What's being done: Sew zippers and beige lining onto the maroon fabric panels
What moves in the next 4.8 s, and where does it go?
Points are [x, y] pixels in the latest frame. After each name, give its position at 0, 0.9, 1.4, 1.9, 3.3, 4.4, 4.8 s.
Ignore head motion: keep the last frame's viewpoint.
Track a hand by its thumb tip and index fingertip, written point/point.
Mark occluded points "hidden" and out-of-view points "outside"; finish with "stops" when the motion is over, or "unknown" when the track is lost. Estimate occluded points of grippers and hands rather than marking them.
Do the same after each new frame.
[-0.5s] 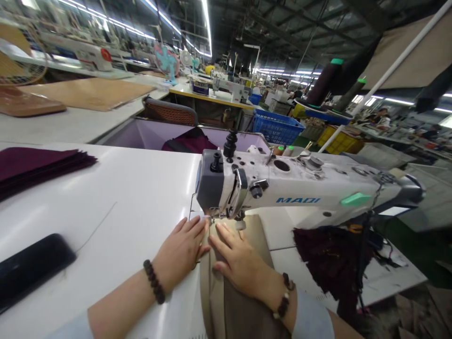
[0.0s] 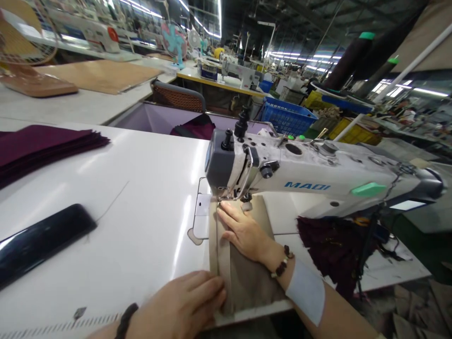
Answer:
beige lining piece: [244, 262] hidden hidden hidden [251, 292] [256, 273] [255, 272]
maroon zipper with gold slider: hidden hidden [319, 226] [295, 208] [220, 282] [226, 263] [226, 260]
right hand: [222, 234]/[218, 211] outside/[252, 305] [332, 226]/[319, 222] [300, 242]/[290, 236] [226, 252]/[216, 232] [231, 239]/[219, 219] [230, 238]/[220, 218]

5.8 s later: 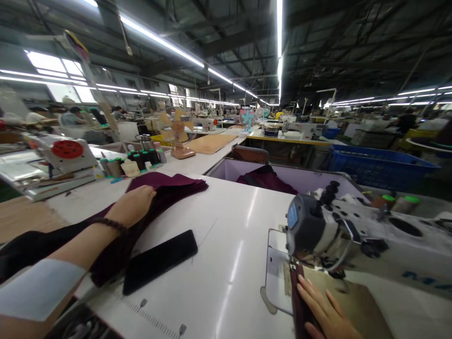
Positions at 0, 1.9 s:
beige lining piece: [345, 309] outside
maroon zipper with gold slider: [300, 306] [307, 334]
maroon fabric panel with slit: [152, 196] [216, 281]
left hand: [157, 195]/[155, 198] outside/[214, 303]

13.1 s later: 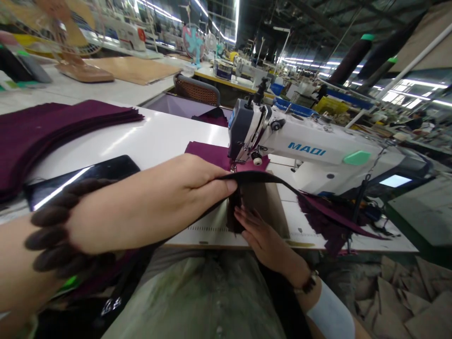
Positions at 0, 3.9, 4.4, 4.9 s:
beige lining piece: [263, 207] [273, 196] stops
maroon zipper with gold slider: [235, 209] [235, 194] stops
maroon fabric panel with slit: [226, 174] [221, 224] [222, 220] [223, 219]
left hand: [248, 177]/[236, 195] [221, 246]/[237, 228] [228, 253]/[240, 229] [229, 254]/[238, 229]

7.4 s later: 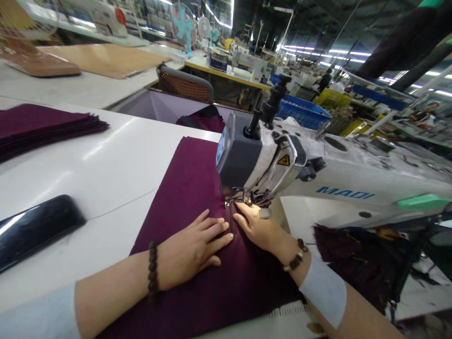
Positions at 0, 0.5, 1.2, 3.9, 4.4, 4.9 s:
beige lining piece: [280, 215] [278, 213] [279, 215] [276, 273] [275, 266] [271, 278]
maroon zipper with gold slider: [231, 213] [231, 214] [230, 214] [273, 209] [271, 208] [245, 213]
maroon fabric panel with slit: [212, 237] [206, 235] [211, 231] [273, 226] [271, 223] [279, 228]
left hand: [225, 258]/[234, 238] [223, 248]/[232, 234] [228, 260]/[234, 233] [214, 240]/[223, 228] [223, 222]/[227, 218] [222, 230]/[232, 227]
right hand: [236, 214]/[232, 206] [236, 208]/[234, 211] [236, 212]/[234, 217] unknown

